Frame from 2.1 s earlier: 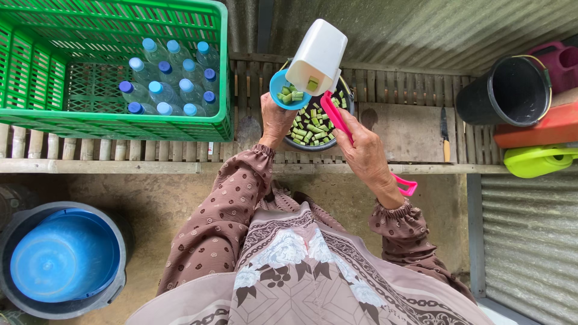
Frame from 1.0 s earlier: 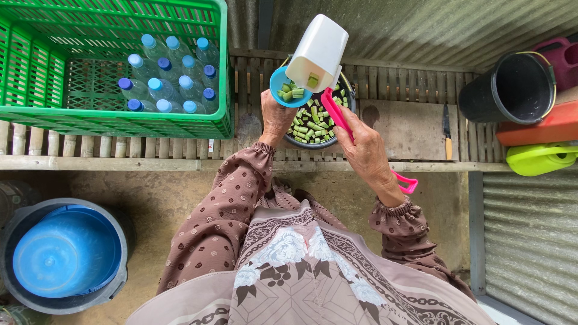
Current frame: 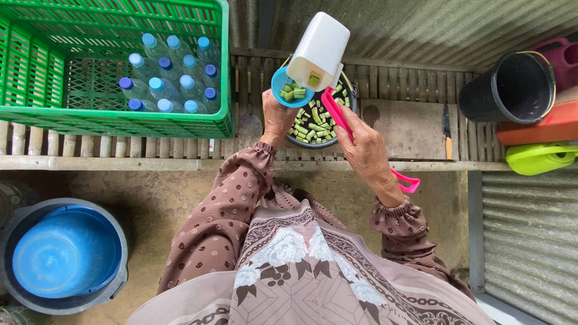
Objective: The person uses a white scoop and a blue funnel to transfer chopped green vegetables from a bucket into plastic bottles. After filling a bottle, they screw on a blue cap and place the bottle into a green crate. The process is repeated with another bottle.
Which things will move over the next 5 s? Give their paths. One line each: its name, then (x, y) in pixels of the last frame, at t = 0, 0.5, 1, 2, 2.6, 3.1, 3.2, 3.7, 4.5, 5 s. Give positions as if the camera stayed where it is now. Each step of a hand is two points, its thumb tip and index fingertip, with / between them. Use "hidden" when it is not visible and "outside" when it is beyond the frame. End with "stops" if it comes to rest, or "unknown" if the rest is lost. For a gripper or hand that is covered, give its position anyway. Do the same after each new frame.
white scoop with pink handle: (320, 56) (321, 56) (320, 56) (319, 56) (321, 57) (314, 86) (311, 86) (315, 82) (305, 60) (302, 58)
blue funnel: (293, 87) (292, 87) (292, 87) (291, 88) (292, 88) (280, 93) (279, 94) (279, 92) (282, 90) (283, 90)
left hand: (305, 97)/(298, 97) (304, 98)/(299, 96) (303, 97)/(298, 95) (303, 97)/(298, 97) (302, 98)/(297, 97) (295, 104)/(280, 95) (295, 103)/(278, 94) (291, 103)/(285, 96) (294, 100)/(290, 98) (296, 100)/(290, 98)
right hand: (337, 128)/(342, 105) (336, 128)/(342, 104) (336, 129)/(342, 105) (335, 130)/(341, 106) (337, 128)/(344, 103) (326, 119)/(327, 114) (323, 117)/(324, 116) (330, 117)/(327, 108) (335, 125)/(333, 105) (330, 128)/(331, 104)

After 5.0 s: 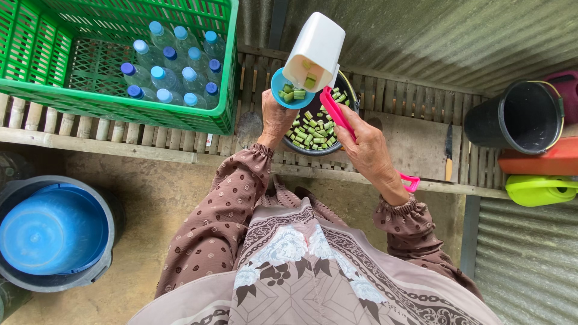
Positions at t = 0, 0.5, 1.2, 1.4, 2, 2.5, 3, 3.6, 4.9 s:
white scoop with pink handle: (315, 56) (316, 57) (317, 58) (316, 57) (316, 58) (315, 58) (319, 56) (321, 52) (339, 49)
right hand: (336, 128)/(339, 105) (337, 130)/(341, 106) (337, 129)/(341, 106) (336, 129)/(339, 105) (336, 129)/(341, 105) (336, 130)/(340, 106) (337, 129)/(342, 106) (338, 128)/(343, 103) (349, 123)/(352, 102)

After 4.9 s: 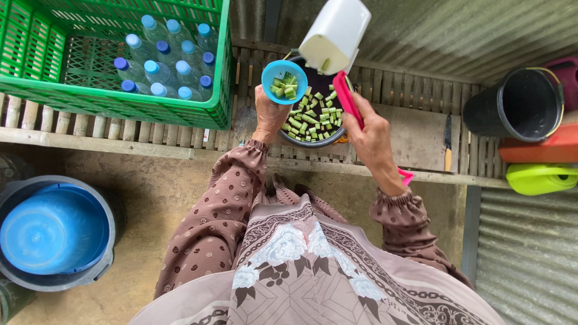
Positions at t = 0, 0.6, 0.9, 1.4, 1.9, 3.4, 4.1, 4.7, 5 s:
white scoop with pink handle: (335, 41) (313, 90) (322, 85) (332, 48) (307, 55) stops
left hand: (295, 93)/(291, 90) (291, 97)/(276, 86) (290, 96)/(281, 88) (297, 97)/(292, 93) stops
right hand: (346, 116)/(350, 94) (324, 119)/(326, 118) (334, 119)/(333, 111) (356, 117)/(351, 99) (332, 127)/(335, 103) stops

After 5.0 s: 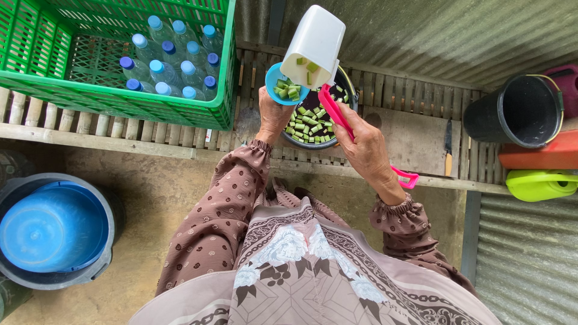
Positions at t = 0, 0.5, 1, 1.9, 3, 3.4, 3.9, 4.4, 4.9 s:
white scoop with pink handle: (314, 52) (311, 53) (313, 50) (346, 46) (337, 63) (321, 53) (314, 56) stops
right hand: (334, 126)/(340, 102) (332, 129)/(336, 104) (333, 127)/(338, 101) (349, 109)/(352, 90) (354, 118)/(350, 103) (342, 124)/(342, 102) (334, 129)/(338, 105) stops

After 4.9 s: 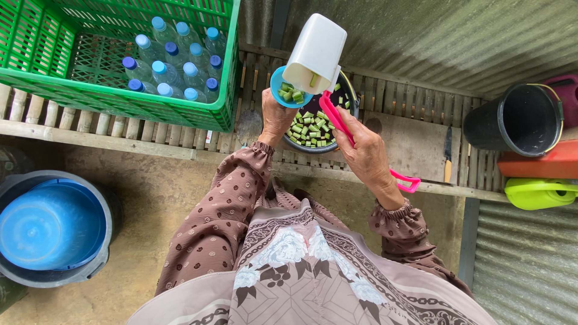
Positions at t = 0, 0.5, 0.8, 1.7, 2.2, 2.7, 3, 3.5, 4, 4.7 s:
white scoop with pink handle: (316, 58) (318, 55) (317, 57) (327, 52) (317, 93) (328, 86) (343, 64) (317, 62) stops
right hand: (334, 132)/(340, 108) (335, 130)/(341, 107) (334, 131)/(340, 106) (344, 125)/(345, 104) (329, 122)/(331, 123) (340, 121)/(337, 112) (359, 119)/(355, 104) (339, 131)/(340, 109) stops

